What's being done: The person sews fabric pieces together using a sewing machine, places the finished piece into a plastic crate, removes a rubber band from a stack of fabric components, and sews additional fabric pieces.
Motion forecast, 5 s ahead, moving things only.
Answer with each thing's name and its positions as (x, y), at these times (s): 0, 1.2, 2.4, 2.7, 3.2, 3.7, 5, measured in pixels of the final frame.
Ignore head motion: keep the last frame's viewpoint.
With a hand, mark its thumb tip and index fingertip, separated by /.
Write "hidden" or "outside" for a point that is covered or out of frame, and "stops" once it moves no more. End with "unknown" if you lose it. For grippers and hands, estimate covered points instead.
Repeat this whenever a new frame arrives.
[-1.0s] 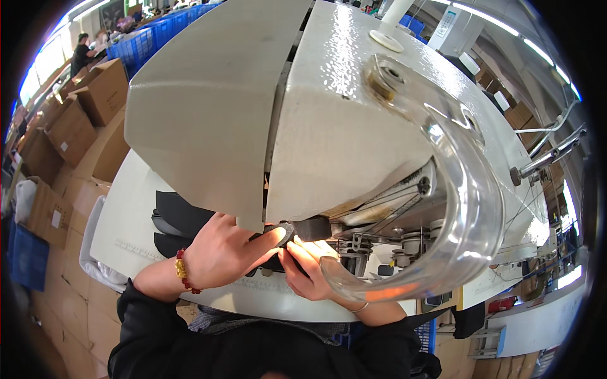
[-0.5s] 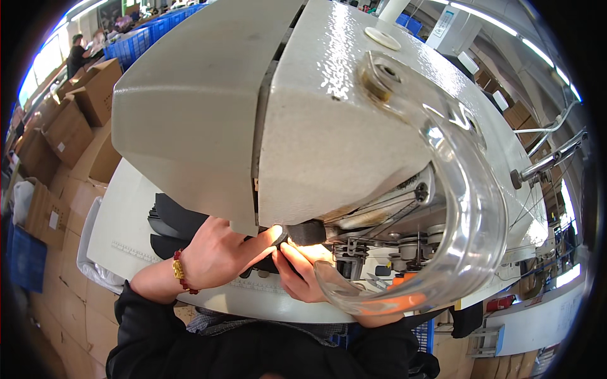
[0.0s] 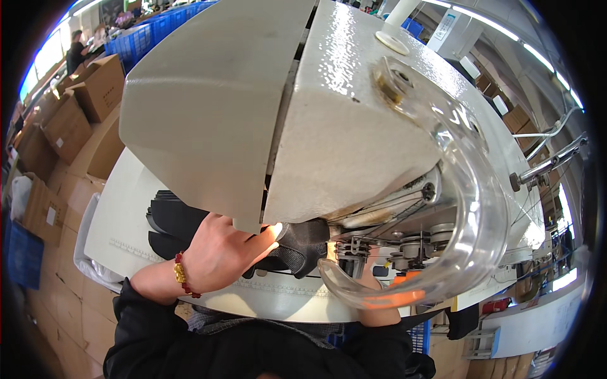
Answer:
black fabric shoe piece: (292, 250) (263, 246) (282, 247) (262, 258) (256, 264) (262, 261) (272, 251)
left hand: (267, 244)/(273, 230) (225, 255)/(256, 248) (284, 262)/(284, 237) (236, 254)/(270, 241) (253, 274)/(269, 260) (254, 271)/(266, 266) (257, 248)/(260, 243)
right hand: (347, 244)/(353, 217) (293, 255)/(288, 244) (290, 261)/(281, 257) (281, 264)/(284, 266) (281, 260)/(275, 265) (283, 260)/(280, 272) (290, 260)/(289, 271)

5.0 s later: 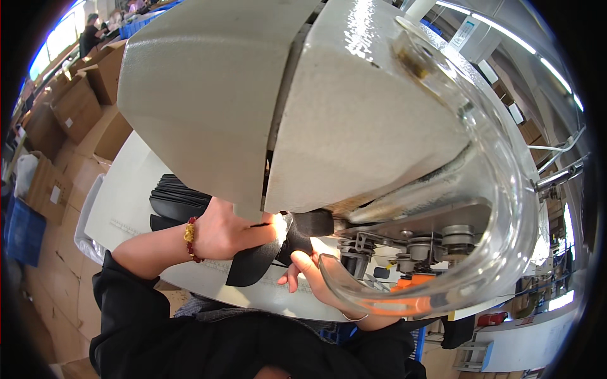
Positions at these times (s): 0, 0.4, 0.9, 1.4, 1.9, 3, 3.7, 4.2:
black fabric shoe piece: (273, 243) (268, 244) (270, 239) (277, 239) (280, 244) (292, 235) (279, 214) hidden
left hand: (259, 239)/(262, 234) (269, 227)/(279, 218) (255, 223)/(260, 219) (258, 253)/(258, 231) (263, 254)/(255, 245) (262, 216)/(262, 197) (271, 214)/(268, 193) (278, 212)/(278, 186)
right hand: (291, 254)/(289, 265) (294, 256)/(304, 265) (287, 251)/(301, 261) (291, 270)/(299, 257) (284, 283)/(316, 273) (327, 252)/(338, 234) (312, 242)/(307, 228) (321, 239)/(319, 229)

